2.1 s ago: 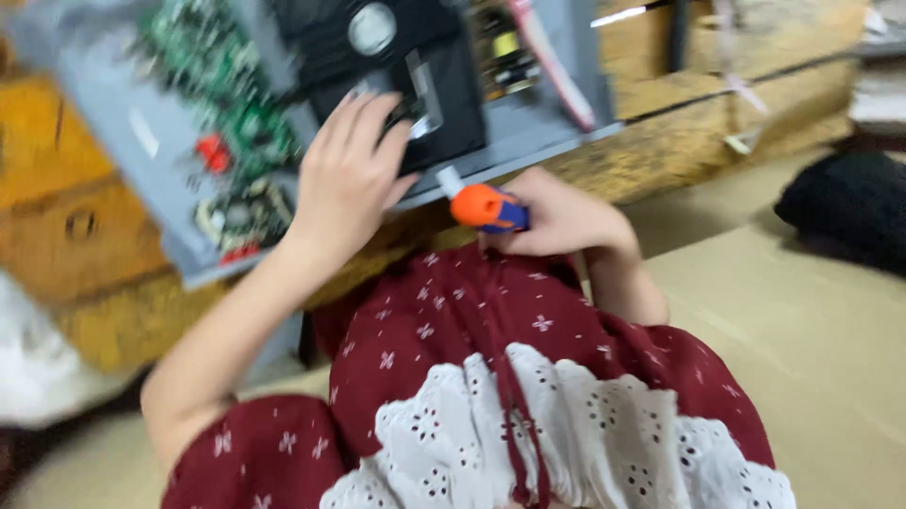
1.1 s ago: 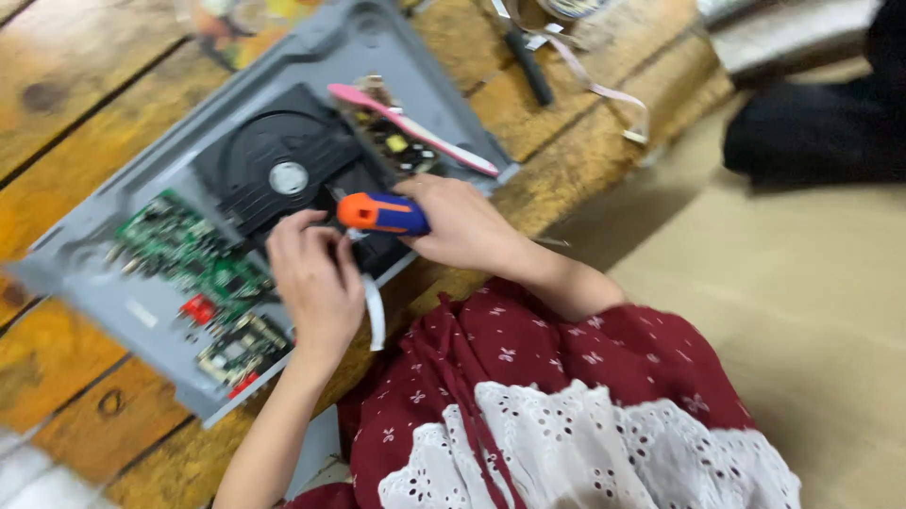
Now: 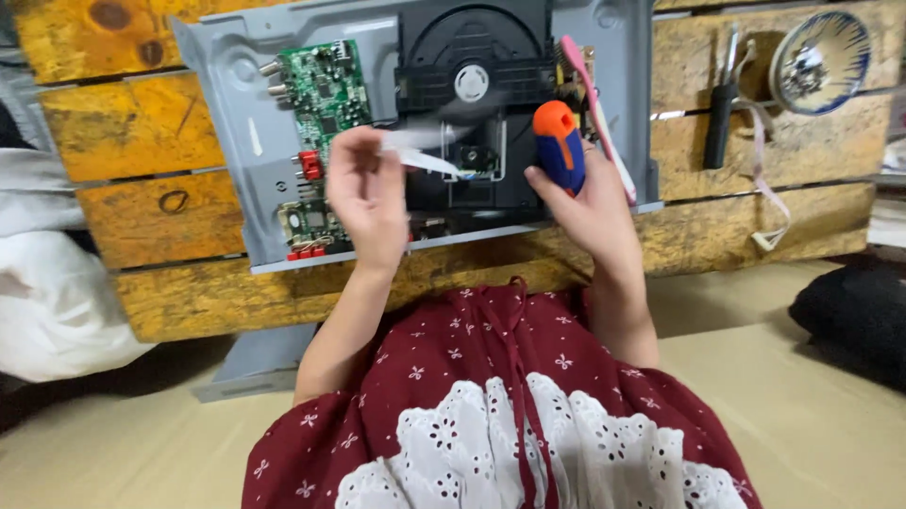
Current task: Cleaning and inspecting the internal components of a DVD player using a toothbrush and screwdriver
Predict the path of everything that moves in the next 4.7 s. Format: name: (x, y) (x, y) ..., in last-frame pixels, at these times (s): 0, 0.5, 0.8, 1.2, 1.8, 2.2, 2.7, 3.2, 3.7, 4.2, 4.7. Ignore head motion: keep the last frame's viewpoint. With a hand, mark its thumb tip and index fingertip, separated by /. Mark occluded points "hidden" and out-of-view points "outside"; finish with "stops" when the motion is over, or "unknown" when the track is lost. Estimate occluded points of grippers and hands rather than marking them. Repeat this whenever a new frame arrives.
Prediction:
orange and blue screwdriver: (563, 158) (571, 149) (572, 150) (559, 184) (527, 168) (521, 169) (506, 190) (506, 181) (506, 174) (517, 167) (516, 162)
white flat ribbon cable: (415, 156) (374, 211) (526, 73) stops
left hand: (391, 145)/(385, 135) (434, 198)/(391, 125) (407, 186)/(389, 134) (383, 160)/(378, 125) (365, 126)/(367, 111) (363, 188)/(300, 99) (556, 278)/(562, 257) (574, 246)/(566, 248) (577, 243)/(564, 248) (381, 142)/(377, 108) (389, 137)/(377, 93)
right hand: (531, 177)/(551, 163) (542, 166)/(558, 164) (549, 160)/(564, 155) (524, 205)/(524, 182) (506, 185)/(511, 152) (495, 204)/(508, 153) (496, 226)/(511, 178) (510, 205)/(509, 170) (512, 200)/(512, 168) (503, 188)/(507, 148) (497, 182)/(502, 150)

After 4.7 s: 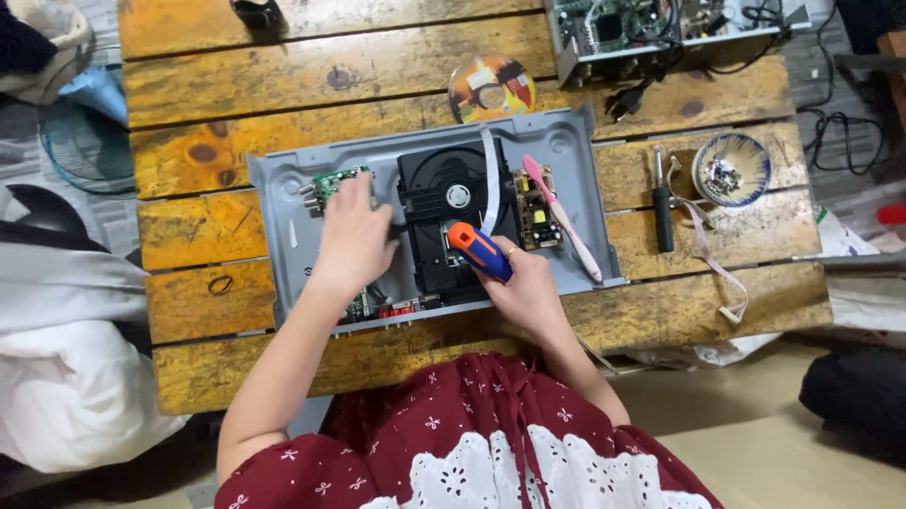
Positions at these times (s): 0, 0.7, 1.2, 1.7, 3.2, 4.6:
orange and blue screwdriver: (488, 256) (488, 259) (493, 263) (489, 266) (490, 257) (516, 282)
white flat ribbon cable: (493, 184) (493, 184) (493, 184) (493, 184) (493, 184) (501, 231)
left hand: (392, 246)/(382, 216) (384, 224)/(384, 215) (372, 252)/(362, 227) (345, 271)/(309, 237) (376, 260)/(342, 227) (388, 218)/(382, 211)
right hand: (475, 272)/(477, 248) (473, 273)/(481, 266) (478, 278)/(488, 272) (476, 278)/(483, 272) (490, 275)/(487, 255) (487, 298)/(486, 273)

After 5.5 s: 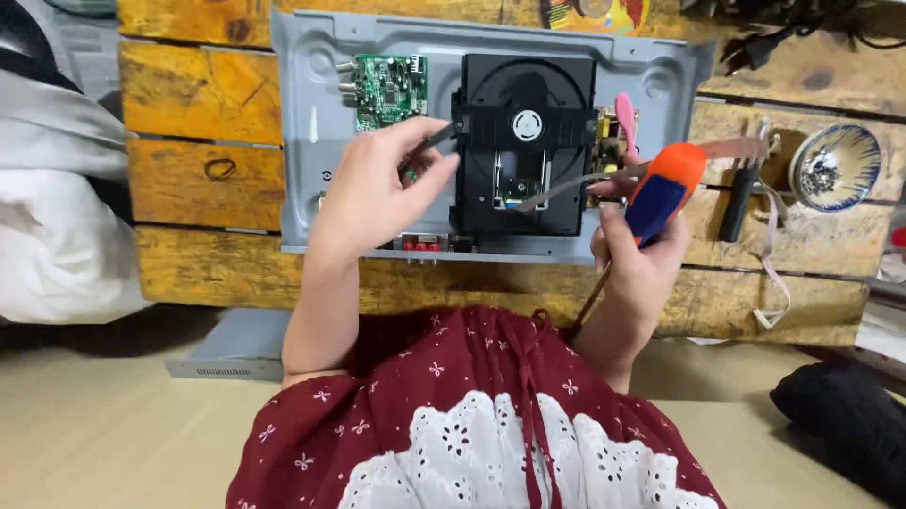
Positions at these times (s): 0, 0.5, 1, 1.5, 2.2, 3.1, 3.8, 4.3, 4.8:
orange and blue screwdriver: (653, 209) (692, 212) (694, 211) (670, 211) (565, 223) (656, 195) (738, 139) (746, 154) (746, 154)
white flat ribbon cable: (623, 173) (641, 187) (614, 198) (584, 223) (513, 210) (536, 216) (556, 103) stops
black cable with white connector: (429, 141) (409, 149) (366, 132) (400, 156) (406, 146) (432, 176) (459, 186) (418, 225) (424, 220)
left hand: (447, 164)/(456, 137) (425, 164)/(422, 135) (348, 150)/(338, 139) (405, 187)/(396, 180) (365, 160)/(393, 168) (444, 226)/(441, 209) (478, 233)/(473, 224) (428, 237)/(413, 223) (408, 249)/(381, 222)
right hand: (610, 203)/(630, 169) (632, 207)/(652, 177) (628, 212)/(638, 194) (601, 212)/(618, 199) (532, 231)/(538, 208) (585, 194)/(611, 158) (692, 148)/(699, 145) (536, 199)/(540, 169) (433, 213)/(424, 201)

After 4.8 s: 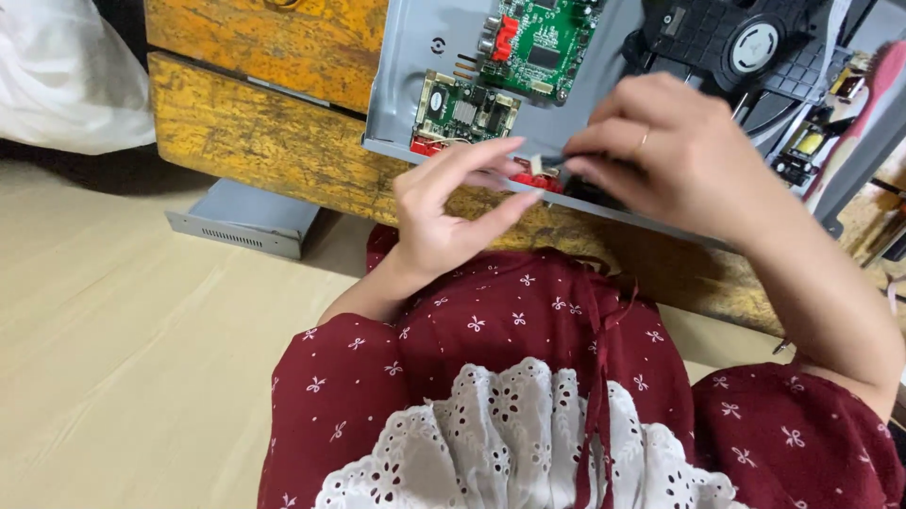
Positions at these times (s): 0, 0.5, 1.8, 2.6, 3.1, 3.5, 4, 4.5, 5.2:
black cable with white connector: (563, 161) (580, 117) hidden hidden hidden hidden hidden hidden hidden
left hand: (530, 192)/(518, 146) (391, 146)/(397, 157) (401, 141)/(405, 153) (407, 127)/(411, 138) stops
right hand: (580, 158)/(580, 137) (591, 124)/(580, 105) (570, 74)/(580, 68) (547, 77)/(559, 88) (551, 70)/(557, 90) (545, 75)/(550, 89) (556, 75)/(571, 85) (550, 84)/(560, 95) (559, 72)/(558, 99)

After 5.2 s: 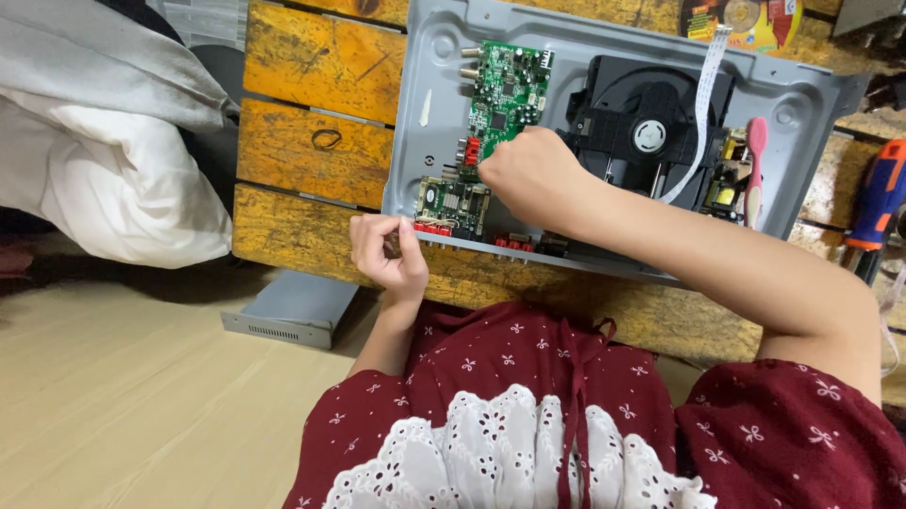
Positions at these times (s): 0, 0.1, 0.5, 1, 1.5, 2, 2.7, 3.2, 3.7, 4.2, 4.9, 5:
left hand: (404, 217)/(411, 226) (404, 217)/(410, 227) (464, 221)/(459, 215) (491, 197)/(460, 142) (471, 200)/(460, 146) (476, 199)/(462, 149) (473, 197)/(467, 153) (472, 195)/(471, 153) (475, 205)/(465, 157) (483, 196)/(463, 145) (496, 194)/(484, 134) (502, 192)/(492, 133)
right hand: (515, 166)/(518, 184) (516, 169)/(518, 185) (515, 183)/(526, 168) (522, 180)/(531, 180) (527, 182)/(531, 181) (532, 182)/(536, 184) (533, 191)/(530, 187) (514, 187)/(522, 189) (525, 187)/(525, 187) (522, 196)/(527, 197) (538, 204)/(528, 218) (535, 208)/(534, 215)

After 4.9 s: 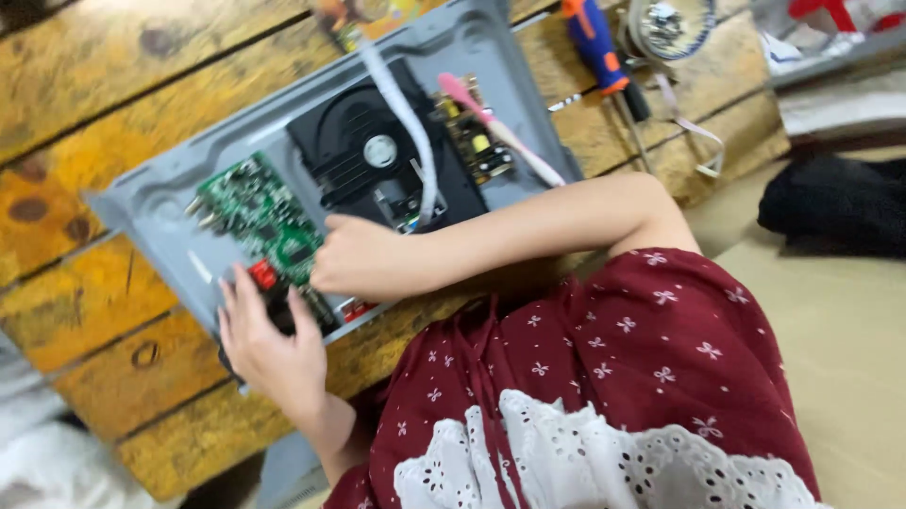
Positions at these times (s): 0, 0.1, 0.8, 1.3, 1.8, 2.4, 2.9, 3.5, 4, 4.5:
black cable with white connector: hidden hidden hidden hidden hidden hidden (342, 239) (351, 276) stops
left hand: (298, 292)/(238, 263) (299, 288)/(241, 258) (307, 289)/(268, 252) (304, 293)/(264, 256) (304, 292)/(263, 255) (301, 283)/(257, 248) (286, 297)/(232, 274) (261, 300)/(229, 283) (260, 302)/(231, 283) (253, 303)/(216, 287)
right hand: (340, 268)/(342, 285) (342, 272)/(346, 278) (334, 275)/(339, 275) (327, 268)/(332, 265) (329, 263)/(334, 262) (325, 257)/(327, 262) (335, 236)/(323, 233) (335, 257)/(336, 255) (343, 262)/(335, 253) (333, 251)/(321, 248)

